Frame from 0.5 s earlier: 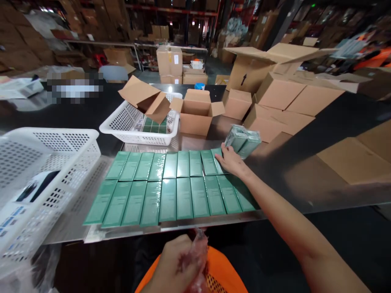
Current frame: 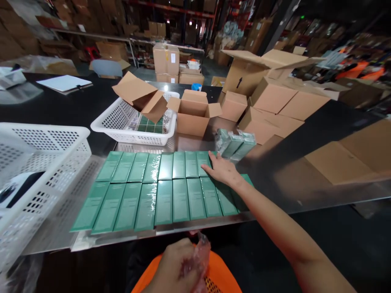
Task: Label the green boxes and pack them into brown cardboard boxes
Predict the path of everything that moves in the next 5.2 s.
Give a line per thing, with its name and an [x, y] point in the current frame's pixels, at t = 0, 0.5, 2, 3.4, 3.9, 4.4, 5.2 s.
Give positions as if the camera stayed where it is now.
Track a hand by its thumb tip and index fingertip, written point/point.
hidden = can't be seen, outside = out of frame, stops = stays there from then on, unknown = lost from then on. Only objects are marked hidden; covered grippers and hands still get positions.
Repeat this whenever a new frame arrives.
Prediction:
green box: [232, 146] [232, 146] [211, 224] [226, 164] stops
green box: [222, 141] [222, 141] [222, 141] [222, 141] [224, 136] [216, 155] [227, 203]
crumpled clear plastic wrap: [197, 259] hidden [212, 283] hidden hidden [174, 252] [211, 251]
left hand: [202, 267]/[201, 276] [183, 258]/[173, 279] [207, 238]/[210, 227] unknown
right hand: [203, 164]/[210, 152] [235, 151]/[236, 147] [218, 250]/[242, 254] [225, 157]/[227, 154] [213, 135]/[218, 130] [217, 163]/[221, 146] [228, 209]/[228, 188]

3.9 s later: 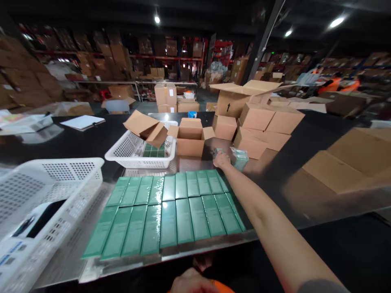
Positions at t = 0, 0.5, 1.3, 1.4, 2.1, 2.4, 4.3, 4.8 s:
green box: [218, 155] [210, 172] [224, 213] [227, 210] [213, 211] [211, 212] [267, 200] [261, 198]
crumpled clear plastic wrap: hidden [179, 269] [214, 264] [196, 239] [194, 224] [194, 229] hidden hidden
right hand: [209, 154]/[213, 150] [213, 180]/[214, 164] [226, 221]/[226, 203] [227, 218]/[237, 196] [218, 220]/[214, 204] [211, 224]/[209, 210] [267, 186]/[266, 190] [248, 180]/[251, 171]

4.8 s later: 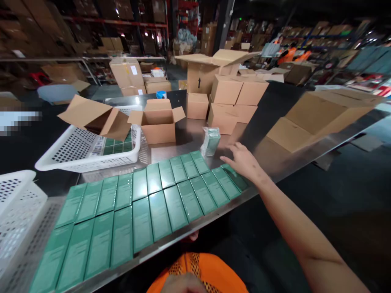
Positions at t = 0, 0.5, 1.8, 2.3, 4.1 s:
green box: [212, 143] [211, 148] [222, 249] [185, 208] [210, 162]
crumpled clear plastic wrap: hidden [170, 275] hidden hidden [146, 256]
right hand: [221, 156]/[223, 147] [217, 153]/[216, 146] [225, 195]/[216, 179] [193, 231]/[193, 189] [212, 135]/[207, 124]

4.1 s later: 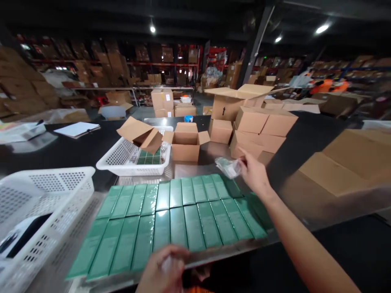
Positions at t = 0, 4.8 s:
green box: [229, 167] [241, 181]
right hand: [236, 160]/[231, 149] [261, 194]/[256, 192]

